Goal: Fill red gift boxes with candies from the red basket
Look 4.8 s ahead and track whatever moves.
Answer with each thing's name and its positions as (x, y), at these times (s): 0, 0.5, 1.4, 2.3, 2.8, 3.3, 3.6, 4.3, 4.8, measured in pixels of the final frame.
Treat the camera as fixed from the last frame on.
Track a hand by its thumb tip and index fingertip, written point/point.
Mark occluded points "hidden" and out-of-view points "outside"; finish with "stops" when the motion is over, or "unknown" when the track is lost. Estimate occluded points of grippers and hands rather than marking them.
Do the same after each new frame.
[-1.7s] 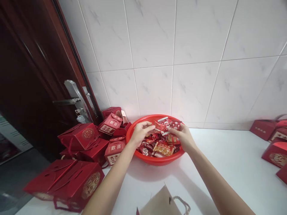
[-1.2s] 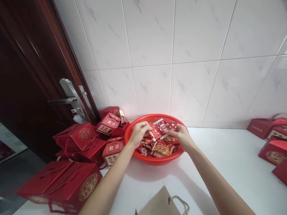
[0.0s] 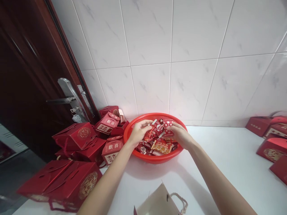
left hand: (153, 127)/(154, 123) (155, 127)/(151, 125) (149, 131)/(151, 133) (154, 132)/(153, 128) (151, 132)/(152, 127) (143, 147)/(146, 143) (151, 134)/(151, 130) (153, 134)/(153, 128) (151, 155)/(158, 147)

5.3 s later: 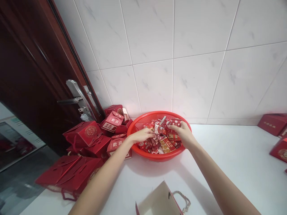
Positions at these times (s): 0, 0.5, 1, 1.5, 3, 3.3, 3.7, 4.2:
left hand: (160, 137)/(154, 140) (155, 133)/(156, 133) (149, 151)/(154, 143) (156, 137)/(156, 128) (149, 144)/(154, 138) (146, 146)/(153, 139) (154, 135)/(151, 136) (153, 128)/(148, 130)

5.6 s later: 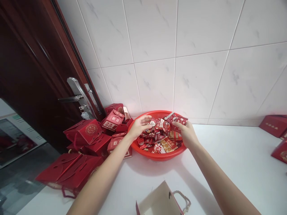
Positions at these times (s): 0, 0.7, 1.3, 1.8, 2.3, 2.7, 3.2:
bunch of red wrapped candies: (175, 121) (183, 119) (183, 118) (184, 119) (184, 119) (182, 120) (181, 119)
left hand: (153, 127)/(152, 119) (164, 126)/(164, 121) (175, 115)/(174, 118) (157, 139)/(157, 135) (174, 150)/(178, 145) (149, 131)/(155, 131) (155, 153)/(169, 145)
right hand: (172, 122)/(172, 120) (179, 118)/(182, 118) (179, 119)/(181, 117) (180, 118)/(183, 117) (180, 118)/(184, 118) (178, 120)/(183, 118) (178, 120)/(182, 117)

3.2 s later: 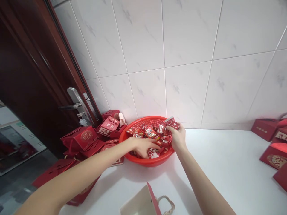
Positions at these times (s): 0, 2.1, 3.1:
left hand: (146, 159)/(161, 150) (140, 132)/(145, 133) unknown

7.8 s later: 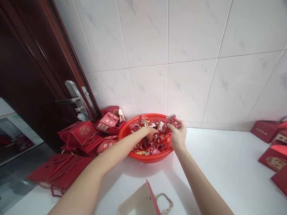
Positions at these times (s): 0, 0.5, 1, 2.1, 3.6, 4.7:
bunch of red wrapped candies: (171, 124) (171, 124) (171, 123) (171, 123) (162, 125) (161, 126)
right hand: (169, 123)/(174, 121) (168, 123)/(173, 120) (168, 123)/(173, 121) (168, 123)/(173, 121) (157, 127)/(161, 123) (156, 129)/(161, 124)

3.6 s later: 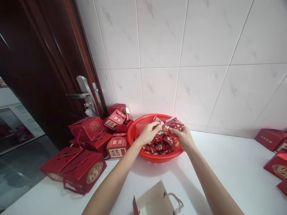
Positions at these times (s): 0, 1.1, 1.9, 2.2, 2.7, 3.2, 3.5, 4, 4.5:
bunch of red wrapped candies: (173, 125) (172, 127) (173, 127) (174, 127) (174, 127) (179, 124) (180, 124) (179, 126) (194, 125)
open red gift box with rope handles: (154, 202) (154, 202) (154, 202) (154, 202) (154, 202) (154, 202) (154, 202) (154, 202) (165, 192)
small red and white wrapped candy: hidden hidden hidden hidden hidden (161, 127) (162, 152) outside hidden
left hand: (164, 125)/(163, 129) (160, 125)/(162, 123) (163, 125)/(162, 129) (163, 125)/(162, 128) (163, 125)/(163, 128) (164, 129)/(163, 120) (163, 154)/(167, 146) (156, 190)/(159, 190) (154, 161)/(164, 164)
right hand: (168, 127)/(171, 124) (167, 129)/(171, 124) (169, 130)/(171, 124) (169, 130)/(172, 124) (169, 130)/(171, 124) (174, 125)/(179, 123) (175, 125)/(179, 122) (173, 127)/(178, 123) (186, 132)/(189, 124)

